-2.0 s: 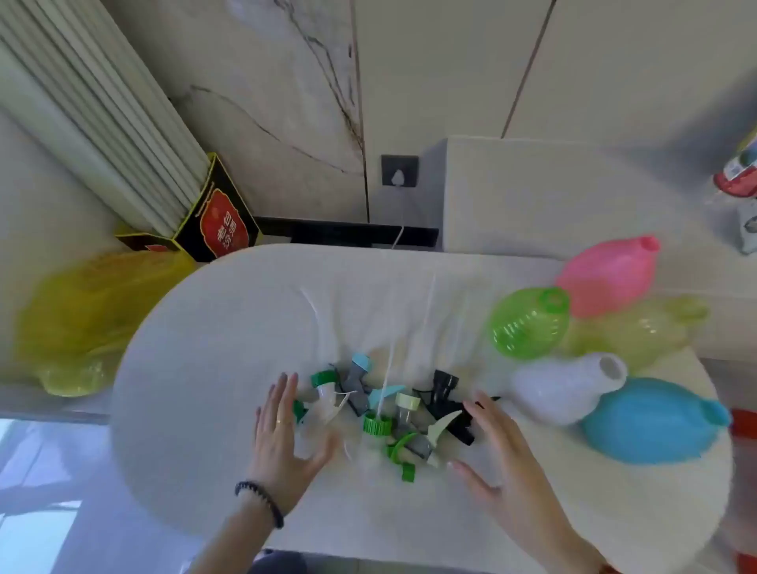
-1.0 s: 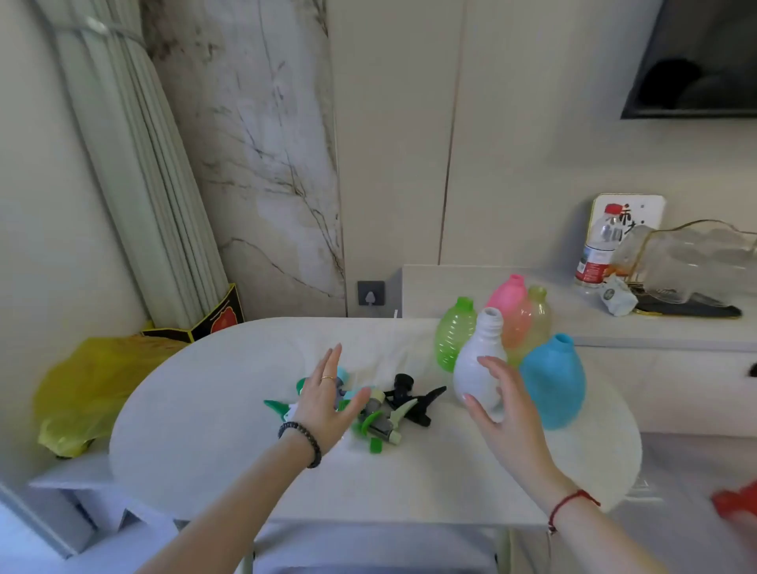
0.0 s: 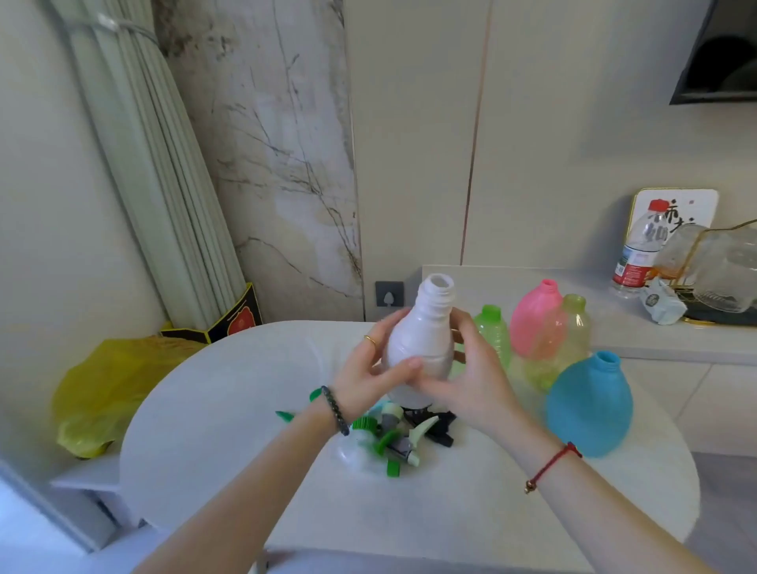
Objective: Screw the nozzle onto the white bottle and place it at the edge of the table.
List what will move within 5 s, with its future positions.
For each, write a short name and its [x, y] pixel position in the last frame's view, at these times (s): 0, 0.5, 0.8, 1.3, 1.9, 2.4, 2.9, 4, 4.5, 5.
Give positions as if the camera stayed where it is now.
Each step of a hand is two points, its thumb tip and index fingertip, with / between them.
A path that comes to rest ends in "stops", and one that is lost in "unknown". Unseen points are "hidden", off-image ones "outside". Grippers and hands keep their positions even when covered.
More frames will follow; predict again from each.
white bottle: [421, 346] [249, 401] [274, 443] [304, 422] [323, 414] [323, 413] [315, 410] [321, 418] stops
translucent spray nozzle with bright green trigger: [367, 446] [367, 446] [373, 448] [367, 371] [337, 223] [298, 336] stops
left hand: [425, 364]/[415, 313] [254, 396]/[240, 362] [271, 447]/[265, 408] [308, 425]/[293, 388] [330, 417]/[310, 378] stops
right hand: [396, 370]/[425, 312] [321, 389]/[300, 366] [382, 424]/[338, 425] [385, 361]/[363, 340] [344, 244]/[338, 234] [295, 354]/[292, 340] [285, 362]/[314, 348] [314, 368]/[334, 299] [310, 369]/[341, 297] [305, 367]/[318, 303]

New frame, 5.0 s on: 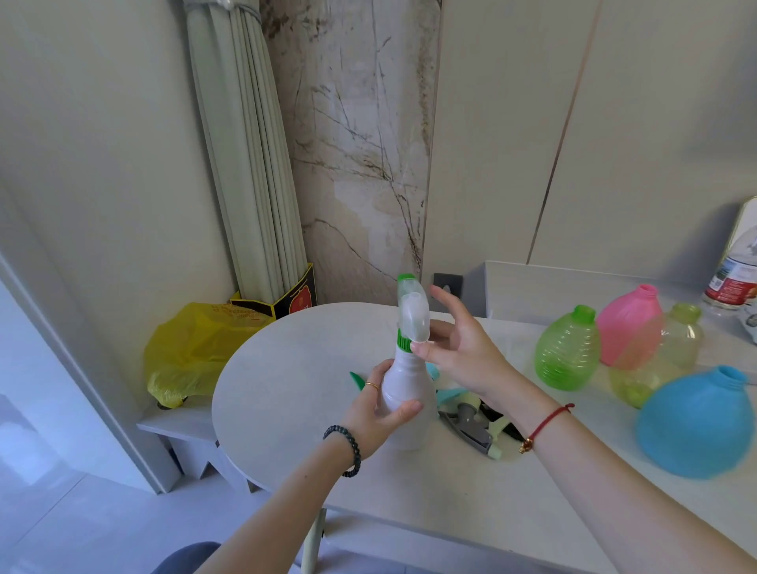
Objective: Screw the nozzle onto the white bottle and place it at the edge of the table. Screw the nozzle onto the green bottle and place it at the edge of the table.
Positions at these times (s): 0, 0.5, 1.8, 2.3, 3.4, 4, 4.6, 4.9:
white bottle: [408, 398] [409, 398] [394, 338] [347, 279] [347, 286] stops
ribbed green bottle: [568, 349] [568, 349] [568, 349] [568, 349] [568, 349] [529, 318] [430, 414] [430, 409]
translucent spray nozzle with bright green trigger: [413, 311] [413, 311] [403, 247] [344, 217] [344, 226] stops
white spray nozzle with dark green trigger: [360, 381] [360, 381] [360, 381] [360, 381] [360, 381] [360, 381] [360, 381] [382, 383]
left hand: [421, 398]/[397, 358] [421, 398]/[396, 358] [393, 340]/[384, 309] [342, 274]/[339, 259] [525, 314]/[515, 296] [545, 317]/[537, 281] [386, 379]/[388, 357] [382, 393]/[377, 369]
right hand: [405, 346]/[420, 284] [402, 354]/[419, 298] [384, 362]/[404, 311] [336, 288]/[354, 261] [554, 344]/[599, 305] [507, 341]/[535, 282] [410, 443]/[432, 371] [409, 441]/[433, 367]

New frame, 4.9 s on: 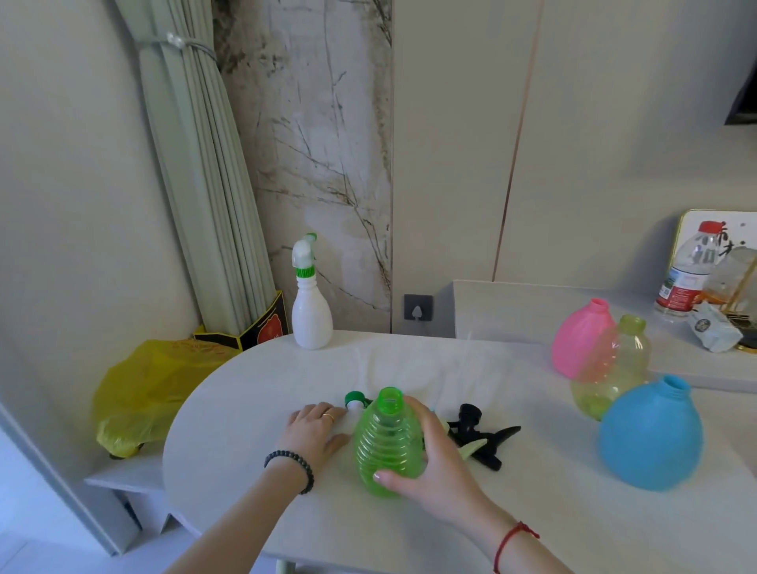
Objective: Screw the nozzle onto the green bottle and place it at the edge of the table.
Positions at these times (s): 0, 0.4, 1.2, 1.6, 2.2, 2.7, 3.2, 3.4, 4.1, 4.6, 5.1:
white spray nozzle with dark green trigger: [348, 414] [342, 310] [402, 244] [380, 359] [385, 366] [383, 371] [397, 365] [404, 364] stops
left hand: [347, 426]/[343, 400] [327, 306]/[338, 321] [405, 444]/[384, 389] [407, 445]/[391, 398] [405, 442]/[388, 397] [407, 444]/[391, 398] [380, 411]/[369, 372] [411, 367]/[405, 341] [400, 368]/[409, 351] stops
right hand: [370, 477]/[393, 396] [404, 354]/[407, 289] [400, 270]/[409, 243] [376, 383]/[393, 363] [378, 396]/[391, 365] [382, 396]/[382, 390] [367, 393]/[395, 387] [367, 390]/[401, 395] [379, 396]/[379, 384] [376, 395]/[390, 387] [373, 398]/[381, 390]

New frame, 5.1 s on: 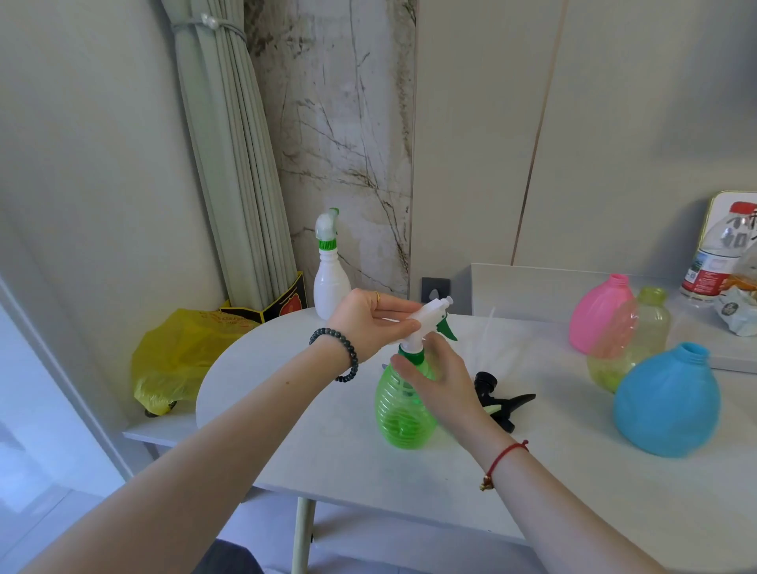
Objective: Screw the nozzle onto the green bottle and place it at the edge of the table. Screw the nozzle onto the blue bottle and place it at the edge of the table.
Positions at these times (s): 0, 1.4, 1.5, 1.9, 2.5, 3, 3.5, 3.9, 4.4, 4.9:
ribbed green bottle: [406, 405] [406, 405] [406, 405] [410, 406] [399, 382] [380, 280] [382, 295] stops
blue bottle: [667, 401] [667, 401] [667, 401] [667, 401] [667, 401] [667, 401] [667, 401] [667, 401] [691, 398] [523, 325]
white spray nozzle with dark green trigger: [425, 322] [428, 325] [423, 325] [421, 327] [411, 305] [384, 228] [382, 246] stops
left hand: [421, 323]/[428, 307] [413, 331]/[415, 312] [399, 366]/[389, 327] [415, 436]/[397, 377] [384, 392]/[377, 359] [375, 287]/[366, 266] [378, 309]/[357, 295] [492, 325]/[469, 295] [667, 404]/[630, 368] [529, 341]/[496, 282]
right hand: [392, 352]/[400, 346] [400, 355]/[401, 349] [400, 356]/[399, 346] [398, 363]/[401, 349] [387, 381]/[409, 346] [370, 284]/[387, 260] [381, 299]/[406, 267] [537, 328]/[560, 266] [650, 420]/[693, 366] [491, 354]/[524, 288]

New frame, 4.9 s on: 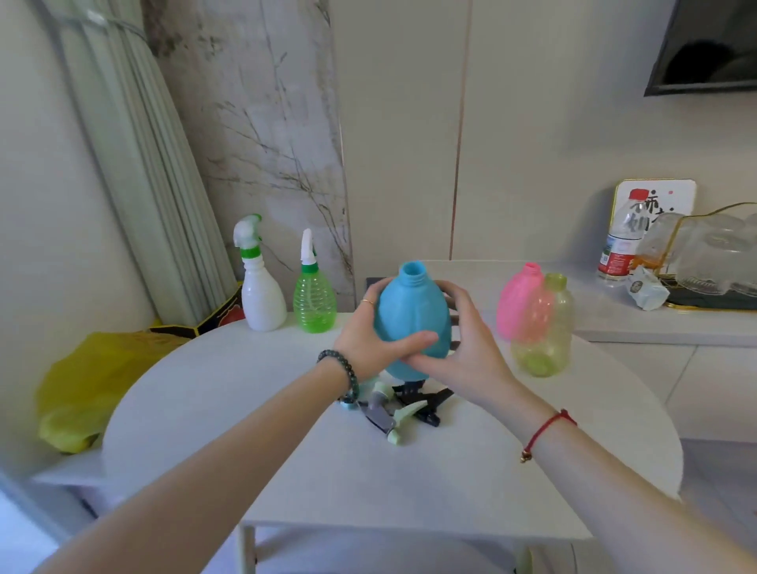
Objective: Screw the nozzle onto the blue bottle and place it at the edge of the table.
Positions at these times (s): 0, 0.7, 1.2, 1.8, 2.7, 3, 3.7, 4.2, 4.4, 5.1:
blue bottle: [413, 322] [277, 385] [305, 382] [321, 386] stops
gray spray nozzle with blue trigger: [351, 400] [343, 385] [346, 164] [308, 314] [310, 312] [312, 316] [304, 311] [313, 307] [311, 305] [329, 319]
left hand: [433, 336]/[403, 279] [296, 392]/[276, 349] [323, 391]/[302, 345] [338, 389]/[315, 347] stops
right hand: [396, 352]/[427, 284] [354, 370]/[332, 372] [330, 178]/[327, 181] [301, 325]/[305, 316] [307, 334]/[323, 323] [307, 338]/[317, 319] [312, 316]/[301, 310] [296, 287]/[282, 273] [310, 305]/[311, 315] [316, 293]/[285, 299]

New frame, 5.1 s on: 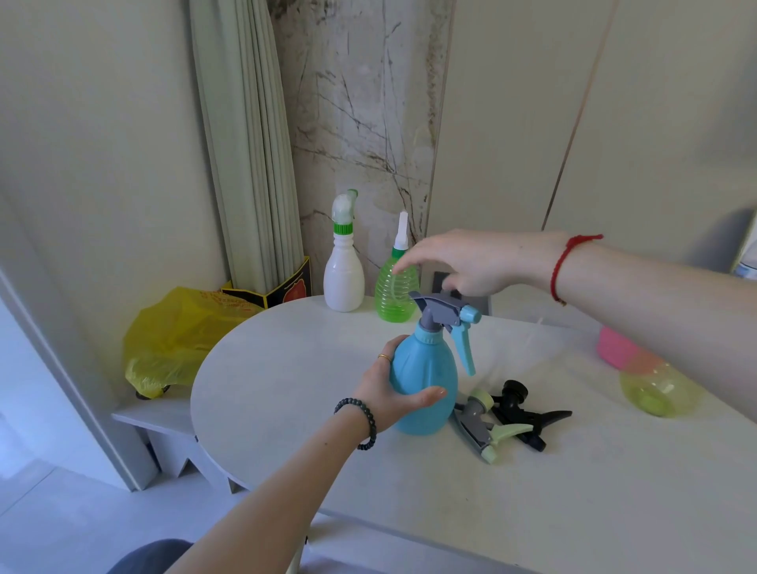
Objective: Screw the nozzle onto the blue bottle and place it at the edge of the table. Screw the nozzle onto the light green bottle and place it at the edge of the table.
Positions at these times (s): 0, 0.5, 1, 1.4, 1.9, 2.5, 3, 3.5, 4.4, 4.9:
blue bottle: [423, 383] [423, 383] [424, 383] [423, 383] [426, 353] [460, 300] stops
translucent light green bottle: [662, 382] [662, 382] [662, 382] [662, 382] [662, 382] [662, 382] [662, 382] [714, 354] [466, 369] [436, 383]
gray spray nozzle with blue trigger: [444, 314] [424, 298] [435, 302] [437, 298] [443, 270] [470, 241] stops
left hand: [442, 389]/[414, 337] [442, 388]/[412, 336] [443, 389]/[412, 334] [436, 391]/[411, 335] [418, 347]/[412, 316] [454, 295]/[439, 279] [486, 310]/[471, 292] [690, 348]/[658, 330] [451, 375]/[437, 326] [432, 390]/[414, 340]
right hand: [436, 283]/[397, 284] [453, 290]/[403, 266] [433, 297]/[439, 281] [449, 314]/[457, 253] [419, 379]/[442, 312] [448, 311]/[470, 273] [543, 304]/[580, 249] [650, 376]/[706, 339] [440, 398]/[464, 335] [493, 406]/[460, 392]

